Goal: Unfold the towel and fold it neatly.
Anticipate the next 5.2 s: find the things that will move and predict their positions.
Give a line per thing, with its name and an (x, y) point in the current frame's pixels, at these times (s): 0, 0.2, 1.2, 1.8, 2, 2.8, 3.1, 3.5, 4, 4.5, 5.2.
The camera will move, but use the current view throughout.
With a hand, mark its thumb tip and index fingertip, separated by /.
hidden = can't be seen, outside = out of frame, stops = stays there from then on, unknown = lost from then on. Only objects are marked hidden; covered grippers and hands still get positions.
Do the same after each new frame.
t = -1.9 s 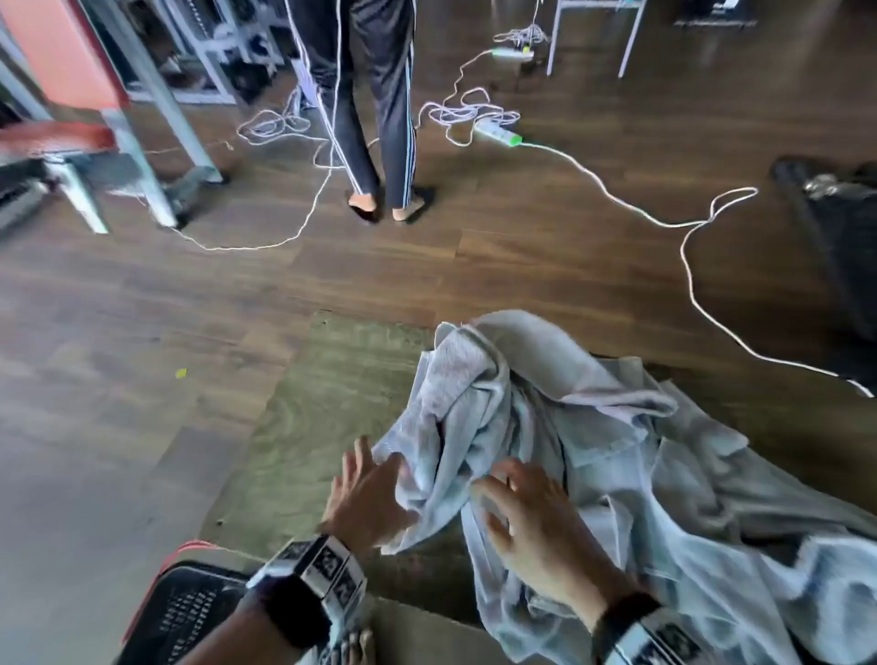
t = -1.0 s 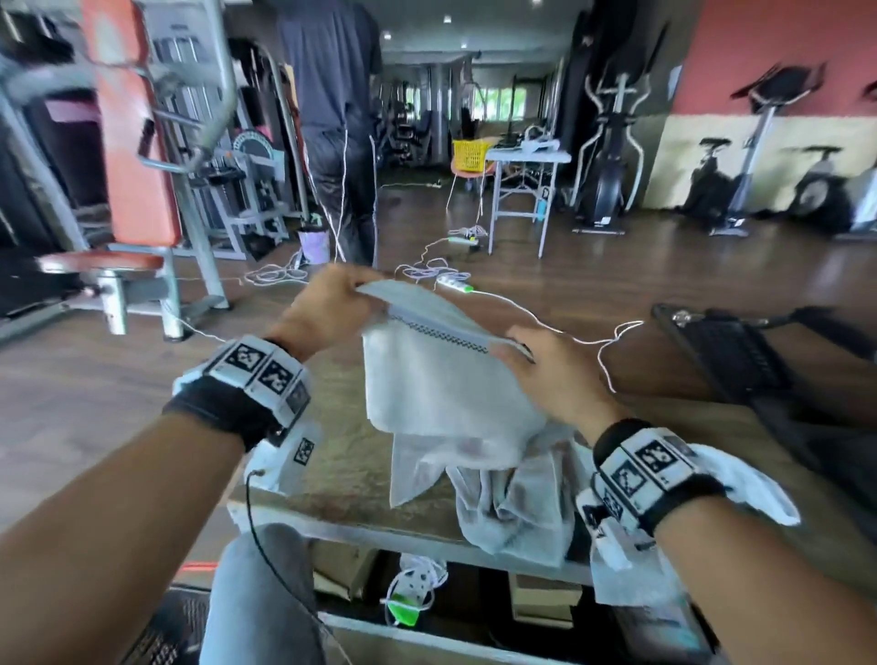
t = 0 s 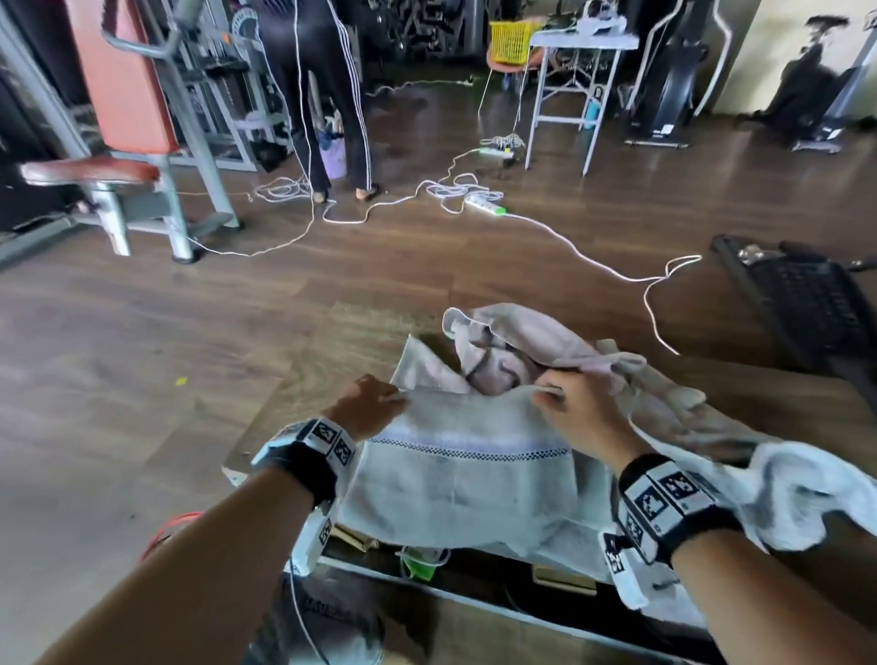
small grey towel with checkered stripe: (463, 459) (446, 470) (407, 430) (394, 347) (399, 242) (403, 264) (397, 294) (398, 445) (398, 446) (399, 405) (397, 412)
left hand: (405, 400)/(388, 420) (417, 414)/(408, 426) (341, 414)/(331, 428) (357, 314)/(344, 328) (323, 214)/(319, 227) (289, 224)/(283, 245) (268, 257)/(267, 282) (249, 452)/(263, 463) (273, 405)/(269, 424) (299, 324)/(304, 325) (312, 354)/(319, 346)
right hand: (537, 393)/(542, 411) (486, 418)/(493, 434) (474, 401)/(478, 414) (448, 312)/(451, 325) (471, 212)/(469, 220) (496, 234)/(494, 240) (515, 274)/(513, 279) (538, 437)/(536, 442) (509, 373)/(513, 381) (458, 299)/(460, 306) (445, 312)/(438, 318)

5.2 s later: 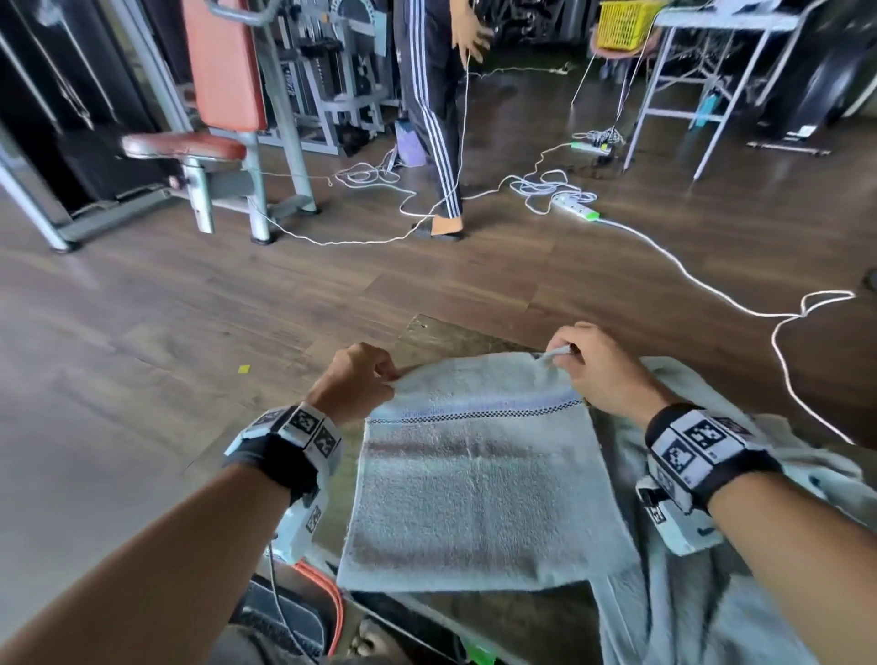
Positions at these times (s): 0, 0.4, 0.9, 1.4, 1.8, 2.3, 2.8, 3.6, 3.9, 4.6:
small grey towel with checkered stripe: (480, 473) (484, 511) (509, 552) (525, 517) (529, 509) (514, 431) (440, 435) (439, 499) (437, 490) (437, 442)
left hand: (387, 389)/(396, 380) (373, 426)/(373, 414) (386, 450)/(388, 444) (364, 356)/(369, 345) (358, 354)/(342, 336) (330, 244)/(338, 232) (258, 376)/(273, 388) (311, 449)/(311, 458) (322, 441)/(325, 445) (315, 414)/(310, 411)
right hand: (561, 358)/(552, 365) (669, 433)/(640, 448) (750, 497)/(727, 490) (822, 437)/(798, 455) (834, 417)/(795, 394) (837, 288)/(787, 301) (649, 405)/(632, 410) (566, 423)/(559, 441) (539, 413)/(533, 431) (574, 385)/(556, 384)

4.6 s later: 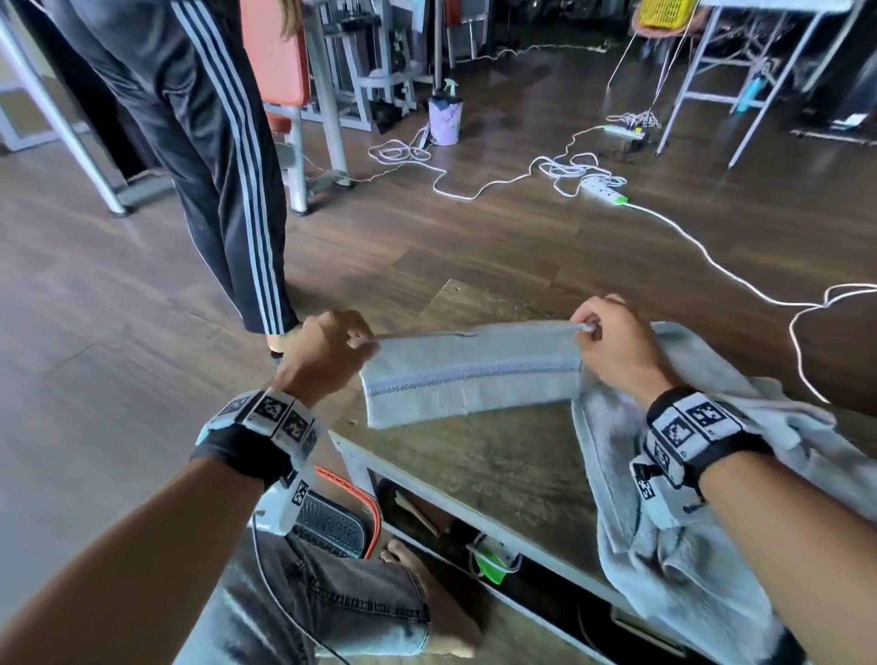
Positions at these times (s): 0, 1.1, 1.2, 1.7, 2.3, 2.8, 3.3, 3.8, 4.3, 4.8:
small grey towel with checkered stripe: (473, 372) (476, 427) (479, 432) (531, 484) (566, 505) (524, 463) (528, 464) stops
left hand: (375, 343)/(371, 341) (452, 508)/(464, 441) (446, 517)/(465, 450) (470, 559)/(507, 498) (535, 523)/(546, 534) (577, 523)/(584, 496) (562, 516)/(574, 500) (544, 520)/(566, 526) (527, 525)/(536, 514) (526, 495)/(527, 451)
right hand: (589, 332)/(575, 330) (561, 500)/(565, 442) (558, 510)/(567, 453) (618, 575)/(634, 534) (662, 563)/(660, 570) (645, 536)/(634, 528) (647, 541)/(642, 541) (663, 565)/(651, 553) (606, 540)/(594, 533) (534, 498)/(538, 456)

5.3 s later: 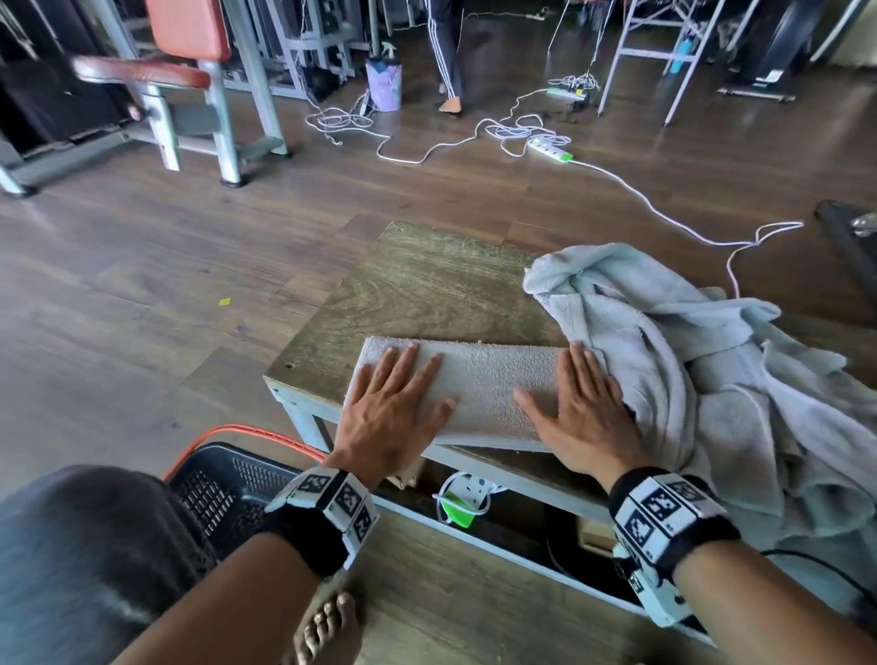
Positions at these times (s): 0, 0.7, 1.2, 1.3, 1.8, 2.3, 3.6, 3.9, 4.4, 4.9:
small grey towel with checkered stripe: (482, 391) (467, 390) (445, 390) (441, 390) (460, 388) (519, 387) (515, 389) (516, 389) (511, 391) (506, 384)
left hand: (454, 398)/(439, 348) (420, 382)/(406, 341) (374, 388)/(304, 370) (367, 388)/(320, 382) (434, 346)/(423, 305) (524, 437)/(524, 363) (517, 442)/(546, 386) (513, 440)/(550, 394) (500, 392)/(508, 361) (503, 394)/(505, 349)
right hand: (521, 390)/(567, 345) (505, 397)/(521, 348) (475, 401)/(488, 355) (466, 403)/(479, 355) (501, 372)/(496, 365) (557, 411)/(563, 364) (563, 422)/(571, 418) (554, 421)/(562, 408) (528, 412)/(516, 377) (506, 392)/(513, 349)

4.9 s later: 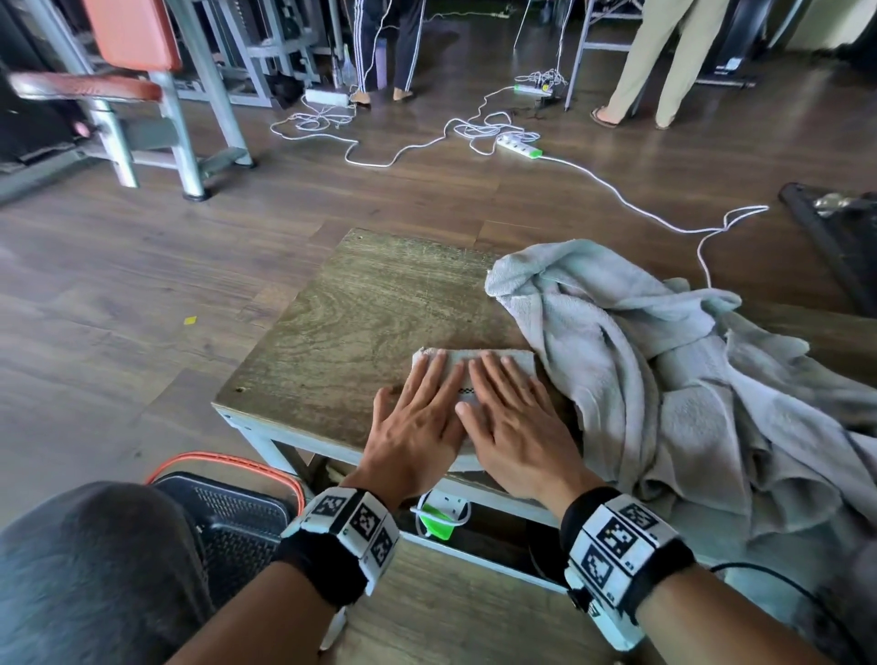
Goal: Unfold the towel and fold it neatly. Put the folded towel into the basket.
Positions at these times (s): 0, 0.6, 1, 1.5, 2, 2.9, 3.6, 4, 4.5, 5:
small grey towel with checkered stripe: (466, 395) (470, 404) (466, 403) (471, 402) (476, 409) (315, 406) outside outside outside outside
left hand: (463, 406)/(464, 358) (445, 401)/(440, 356) (437, 388)/(419, 345) (454, 393)/(415, 351) (454, 370)/(437, 402) (218, 329)/(229, 339) outside outside outside outside
right hand: (464, 405)/(473, 357) (492, 398)/(518, 353) (492, 400)/(518, 355) (490, 403)/(531, 357) (491, 396)/(531, 353) (371, 356)/(382, 360) outside/(36, 450) outside outside/(30, 501) (96, 643)/(112, 625)

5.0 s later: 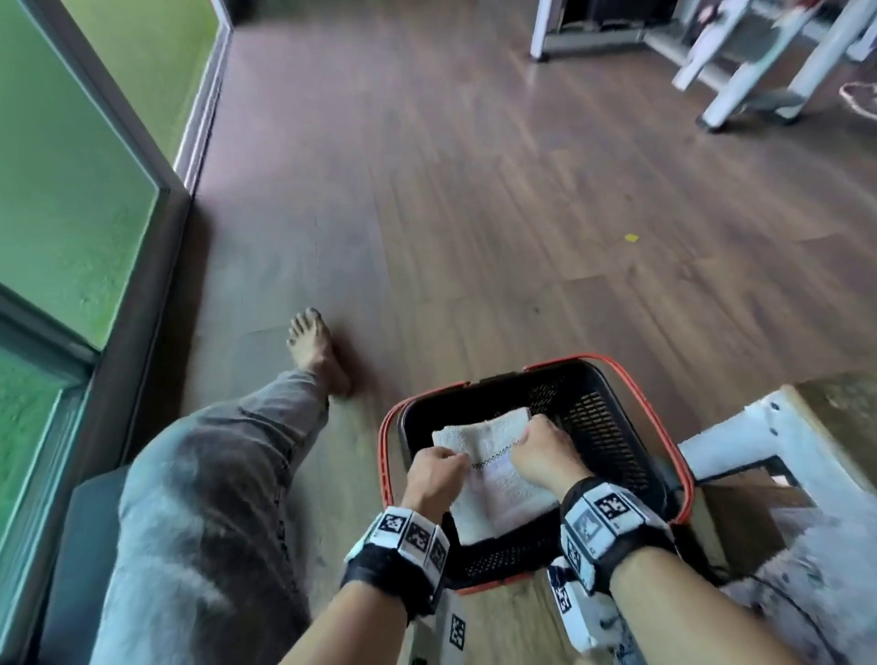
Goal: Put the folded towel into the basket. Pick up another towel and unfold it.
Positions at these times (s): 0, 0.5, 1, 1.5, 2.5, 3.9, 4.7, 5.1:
small grey towel with checkered stripe: (491, 473) (475, 466) (477, 464) (504, 530) hidden hidden hidden hidden
left hand: (464, 464)/(468, 471) (466, 452)/(458, 466) (469, 441)/(463, 449) (504, 365)/(509, 370) outside outside unknown
right hand: (523, 446)/(525, 439) (488, 454)/(481, 453) (484, 451)/(492, 447) (567, 385)/(571, 394) outside outside unknown

